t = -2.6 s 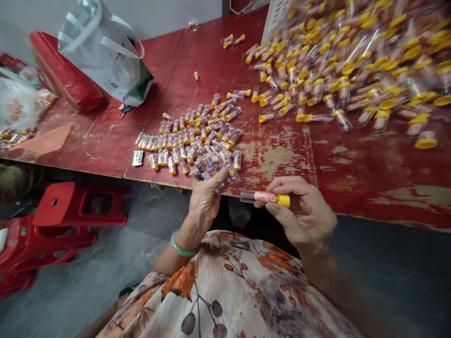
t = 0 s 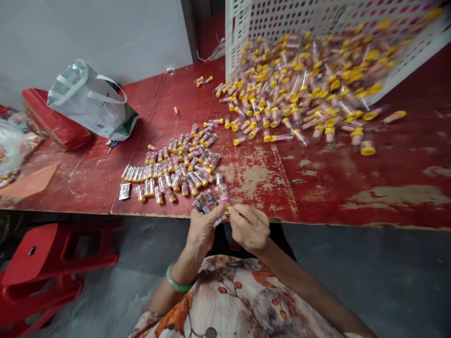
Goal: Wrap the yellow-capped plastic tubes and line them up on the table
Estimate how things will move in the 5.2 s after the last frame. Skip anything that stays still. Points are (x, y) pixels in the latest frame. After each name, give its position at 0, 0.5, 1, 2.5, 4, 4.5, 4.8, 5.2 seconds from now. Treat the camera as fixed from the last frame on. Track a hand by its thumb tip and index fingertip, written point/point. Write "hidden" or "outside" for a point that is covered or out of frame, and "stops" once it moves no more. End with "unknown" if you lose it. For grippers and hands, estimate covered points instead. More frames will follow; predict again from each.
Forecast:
bunch of printed wrapper sleeves: (206, 202) (147, 177) (198, 196) (216, 210) (212, 211) (212, 213) (214, 213) (190, 198)
yellow-capped plastic tube: (224, 196) (170, 194) stops
yellow-capped plastic tube: (240, 140) (237, 171) (231, 224) (250, 219) (225, 204) (226, 205) (227, 203) (201, 191)
left hand: (226, 204)/(219, 199) (153, 169)/(156, 177) (212, 196)/(210, 196) (225, 199)/(225, 203) (228, 209)/(227, 208) (228, 210)/(228, 210) (231, 210)/(230, 207) (202, 194)/(205, 196)
right hand: (230, 216)/(225, 214) (239, 143)/(233, 141) (221, 208)/(223, 209) (250, 226)/(258, 219) (236, 218)/(228, 211) (236, 220)/(227, 212) (237, 220)/(230, 211) (233, 208)/(224, 203)

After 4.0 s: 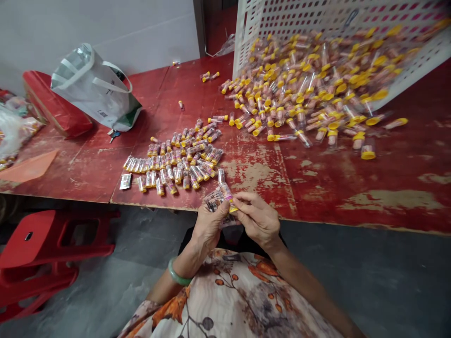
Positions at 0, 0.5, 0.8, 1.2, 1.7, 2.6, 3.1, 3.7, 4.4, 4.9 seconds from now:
bunch of printed wrapper sleeves: (215, 203) (215, 205) (217, 205) (193, 190) (150, 169) (183, 184) (188, 184) (213, 189) (219, 196) (216, 195)
yellow-capped plastic tube: (228, 197) (228, 198) (230, 196) (200, 182) hidden hidden hidden hidden hidden hidden
yellow-capped plastic tube: hidden hidden hidden hidden hidden hidden (229, 112) (238, 188) (248, 196) (255, 216)
left hand: (231, 201)/(230, 201) (231, 202)/(230, 203) (234, 203)/(232, 200) (206, 187)/(208, 190) (160, 164)/(161, 174) (190, 178)/(191, 179) (197, 177)/(195, 177) (228, 189)/(224, 186) (236, 197)/(229, 192) (228, 191)/(225, 190)
right hand: (239, 210)/(232, 203) (238, 213)/(230, 204) (239, 213)/(233, 203) (236, 202)/(228, 196) (223, 119)/(218, 118) (222, 127)/(217, 124) (224, 119)/(224, 117) (229, 193)/(238, 186) (242, 199)/(250, 193) (254, 221)/(252, 209)

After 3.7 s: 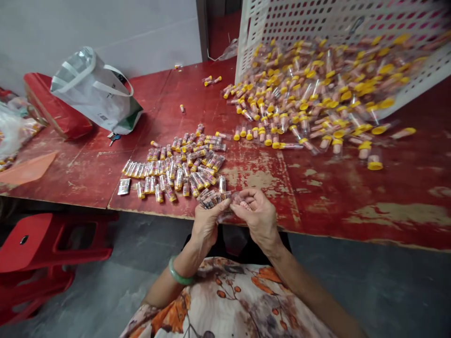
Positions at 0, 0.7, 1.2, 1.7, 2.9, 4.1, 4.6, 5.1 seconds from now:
bunch of printed wrapper sleeves: (214, 200) (219, 208) (217, 206) (218, 210) (217, 212) (178, 184) (155, 187) (204, 199)
yellow-capped plastic tube: (240, 199) (250, 208) (258, 232) (248, 229) (231, 210) hidden hidden hidden
yellow-capped plastic tube: hidden hidden hidden hidden hidden hidden (230, 127) (231, 219)
left hand: (230, 201)/(225, 196) (237, 210)/(230, 203) (229, 203)/(226, 200) (232, 208)/(228, 205) (235, 215)/(232, 211) (193, 182)/(189, 188) (163, 177)/(164, 179) (218, 203)/(215, 198)
right hand: (230, 205)/(239, 196) (243, 212)/(252, 205) (257, 236)/(255, 225) (244, 234)/(244, 228) (242, 222)/(238, 221) (226, 164)/(224, 167) (227, 134)/(226, 125) (220, 210)/(223, 211)

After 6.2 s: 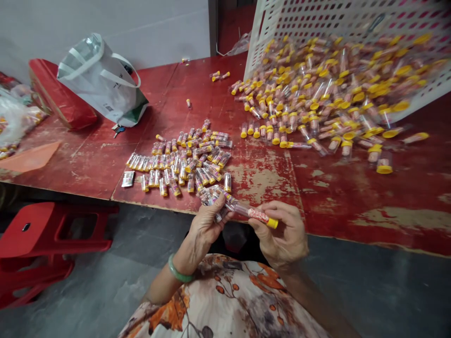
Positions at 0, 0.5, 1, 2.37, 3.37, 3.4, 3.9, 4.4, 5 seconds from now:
bunch of printed wrapper sleeves: (214, 198) (210, 197) (208, 196) (204, 197) (140, 151) (141, 152) (181, 173) (210, 201) (217, 204)
yellow-capped plastic tube: (255, 214) (244, 214) (240, 214) (219, 197) hidden hidden hidden hidden hidden
yellow-capped plastic tube: (189, 103) (189, 103) (189, 103) (189, 103) (183, 105) (184, 106) (203, 143) (273, 278) (239, 197)
left hand: (226, 195)/(220, 197) (223, 193)/(220, 195) (222, 194)/(218, 194) (223, 205)/(220, 195) (148, 150)/(148, 153) (147, 152)/(148, 154) (189, 170)/(189, 169) (222, 202)/(216, 189) (225, 199)/(224, 194)
right hand: (251, 220)/(266, 213) (238, 219)/(252, 218) (238, 221)/(246, 222) (230, 206)/(221, 200) (183, 112)/(184, 110) (183, 113)/(185, 110) (242, 234)/(241, 239) (269, 261)/(256, 250) (231, 206)/(232, 193)

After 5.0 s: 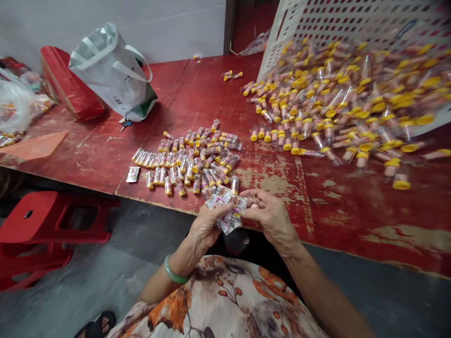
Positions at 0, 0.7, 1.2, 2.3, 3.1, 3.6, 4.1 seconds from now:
bunch of printed wrapper sleeves: (225, 207) (217, 196) (223, 203) (225, 202) (224, 180) (206, 183) (201, 191)
yellow-capped plastic tube: (252, 204) (260, 213) (254, 225) (244, 199) (250, 177) (239, 169) (239, 169)
yellow-capped plastic tube: (307, 152) (307, 152) (307, 152) (307, 152) (307, 152) (294, 169) (279, 187)
left hand: (235, 203)/(233, 198) (232, 196)/(226, 191) (232, 195)/(231, 194) (245, 207)/(238, 202) (243, 176)/(240, 184) (217, 184)/(221, 183) (213, 189)/(209, 182)
right hand: (241, 211)/(241, 197) (259, 224)/(253, 203) (253, 231)/(250, 221) (252, 213)/(250, 210) (258, 184)/(253, 186) unknown

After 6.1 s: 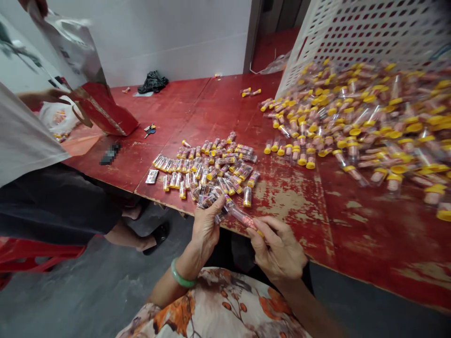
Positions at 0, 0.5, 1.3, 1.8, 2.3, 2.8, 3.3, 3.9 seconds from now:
bunch of printed wrapper sleeves: (213, 200) (218, 200) (233, 207) (240, 211) (238, 209) (227, 201) stops
yellow-capped plastic tube: (245, 219) (241, 212) (248, 203) (256, 201) (258, 200) (266, 181) stops
yellow-capped plastic tube: hidden hidden hidden hidden hidden hidden (326, 171) (266, 233)
left hand: (224, 195)/(219, 190) (233, 203)/(230, 200) (249, 210)/(244, 204) (259, 212)/(253, 207) (248, 203)/(247, 204) (236, 199)/(235, 193) (239, 196)/(231, 188) (241, 199)/(234, 190)
right hand: (252, 228)/(255, 220) (244, 229)/(248, 214) (256, 218)/(250, 213) (263, 220)/(257, 213) (271, 214)/(267, 209) (297, 171)/(293, 169) (320, 173)/(325, 173) (266, 212)/(258, 210)

